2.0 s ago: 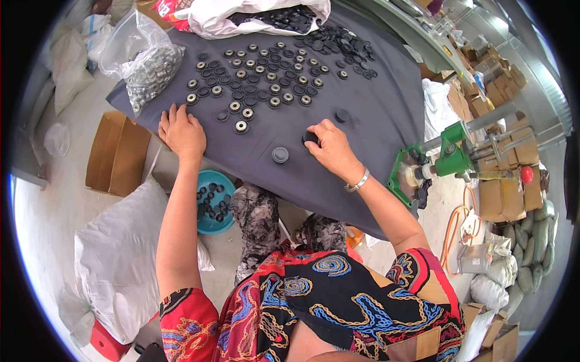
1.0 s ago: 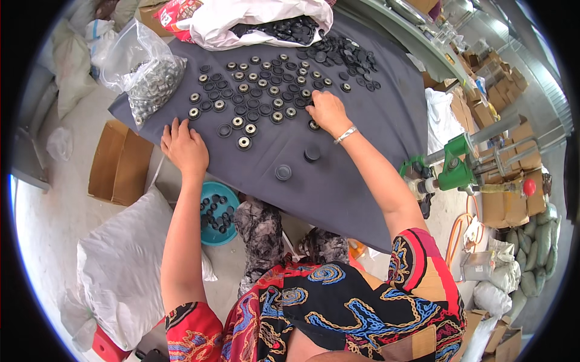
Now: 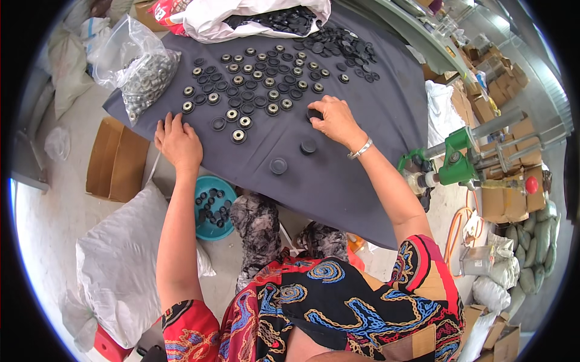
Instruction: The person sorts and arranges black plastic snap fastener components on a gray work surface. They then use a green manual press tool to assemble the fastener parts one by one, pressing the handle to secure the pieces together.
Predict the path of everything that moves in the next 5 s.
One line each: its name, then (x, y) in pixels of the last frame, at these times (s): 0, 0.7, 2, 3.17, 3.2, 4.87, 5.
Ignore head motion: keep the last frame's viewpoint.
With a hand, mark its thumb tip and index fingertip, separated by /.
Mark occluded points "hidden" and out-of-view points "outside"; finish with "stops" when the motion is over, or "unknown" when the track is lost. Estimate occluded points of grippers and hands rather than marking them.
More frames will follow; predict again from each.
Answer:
black round fastener with metal insert: (317, 88) hidden (320, 85) (332, 101) stops
black round fastener with metal insert: (324, 73) (324, 73) hidden (318, 80) (319, 79) (352, 97) (352, 97)
right hand: (313, 121)/(311, 110) (297, 101)/(301, 96) (318, 90)/(317, 80) (319, 87)/(317, 78) (318, 88)/(316, 78) (346, 77)/(348, 71) (342, 68)/(342, 61)

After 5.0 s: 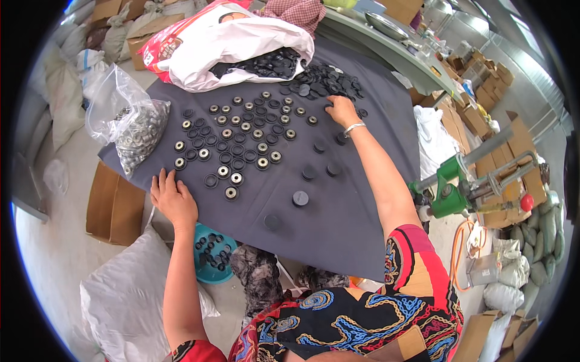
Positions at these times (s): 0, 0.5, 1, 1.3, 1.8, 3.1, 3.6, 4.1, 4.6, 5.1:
black round fastener with metal insert: (312, 120) (312, 120) (307, 120) (315, 121) (323, 131) stops
black round fastener with metal insert: (300, 111) (300, 111) (300, 111) (300, 111) (300, 111) (300, 111) (300, 111) (300, 110) (311, 119) (312, 119)
black plastic cap: (330, 105) (335, 107) (312, 116) (318, 120) hidden hidden hidden hidden hidden hidden
black plastic cap: hidden hidden hidden hidden hidden (298, 87) (297, 91) (301, 108) (312, 117) hidden
right hand: (328, 108)/(327, 99) (334, 104)/(331, 103) (311, 123)/(311, 113) (316, 126)/(315, 117) (304, 97)/(301, 87) (299, 93)/(295, 86) (300, 96)/(295, 87) (303, 116)/(300, 104) (312, 125)/(312, 112) (281, 95)/(289, 87)

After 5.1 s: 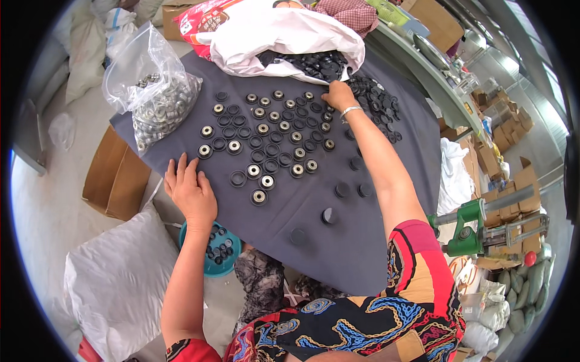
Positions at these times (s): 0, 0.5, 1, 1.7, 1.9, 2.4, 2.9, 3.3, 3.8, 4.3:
black plastic cap: hidden hidden hidden (335, 95) (337, 90) (351, 99) hidden hidden hidden hidden
right hand: (321, 99)/(330, 92) (341, 96)/(340, 97) (341, 99)/(339, 92) (337, 100)/(334, 91) (339, 90)/(335, 88) (348, 106)/(347, 97) (351, 90)/(351, 86) (288, 72)/(288, 65) (318, 105)/(315, 96) (384, 118)/(383, 113)

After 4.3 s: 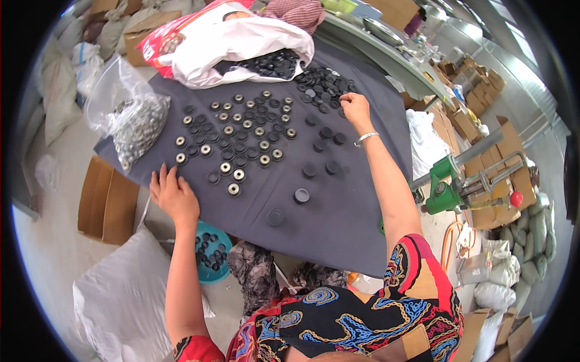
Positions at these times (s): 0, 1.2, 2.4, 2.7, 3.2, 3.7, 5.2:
black round fastener with metal insert: (287, 100) (287, 100) (287, 100) (287, 100) (289, 99) (303, 95) hidden
right hand: (342, 101)/(340, 98) (325, 93)/(323, 86) (302, 113)/(301, 102) (303, 110)/(300, 102) (289, 103)/(287, 95) (304, 114)/(303, 106) (282, 108)/(284, 100)

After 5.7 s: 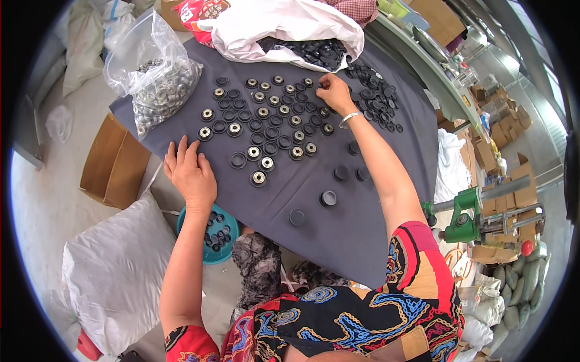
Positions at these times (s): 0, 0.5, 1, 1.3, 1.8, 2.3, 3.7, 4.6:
black round fastener with metal insert: (329, 103) (329, 103) (337, 105) (336, 105) (345, 114) hidden hidden hidden
right hand: (317, 92)/(320, 82) (334, 101)/(334, 92) (334, 107)/(335, 97) (335, 106)/(337, 98) (341, 115)/(344, 107) (328, 107)/(325, 102) (327, 108)/(327, 97) (315, 109)/(318, 99)

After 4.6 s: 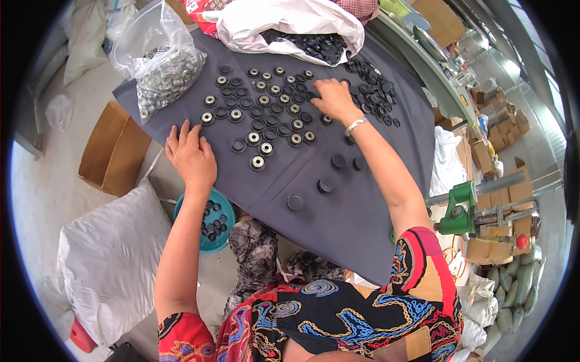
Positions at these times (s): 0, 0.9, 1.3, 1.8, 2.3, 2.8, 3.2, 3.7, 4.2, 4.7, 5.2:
black round fastener with metal insert: (326, 119) (326, 119) (328, 118) (337, 125) hidden hidden hidden hidden hidden hidden hidden
right hand: (315, 101)/(319, 92) (322, 104)/(322, 94) (329, 125)/(327, 112) (337, 130)/(338, 117) (313, 121)/(309, 108) (314, 124)/(311, 113) (311, 142)/(309, 130) (305, 133)/(305, 122) (292, 135)/(290, 123) (300, 165)/(294, 154) (301, 147)/(298, 133)

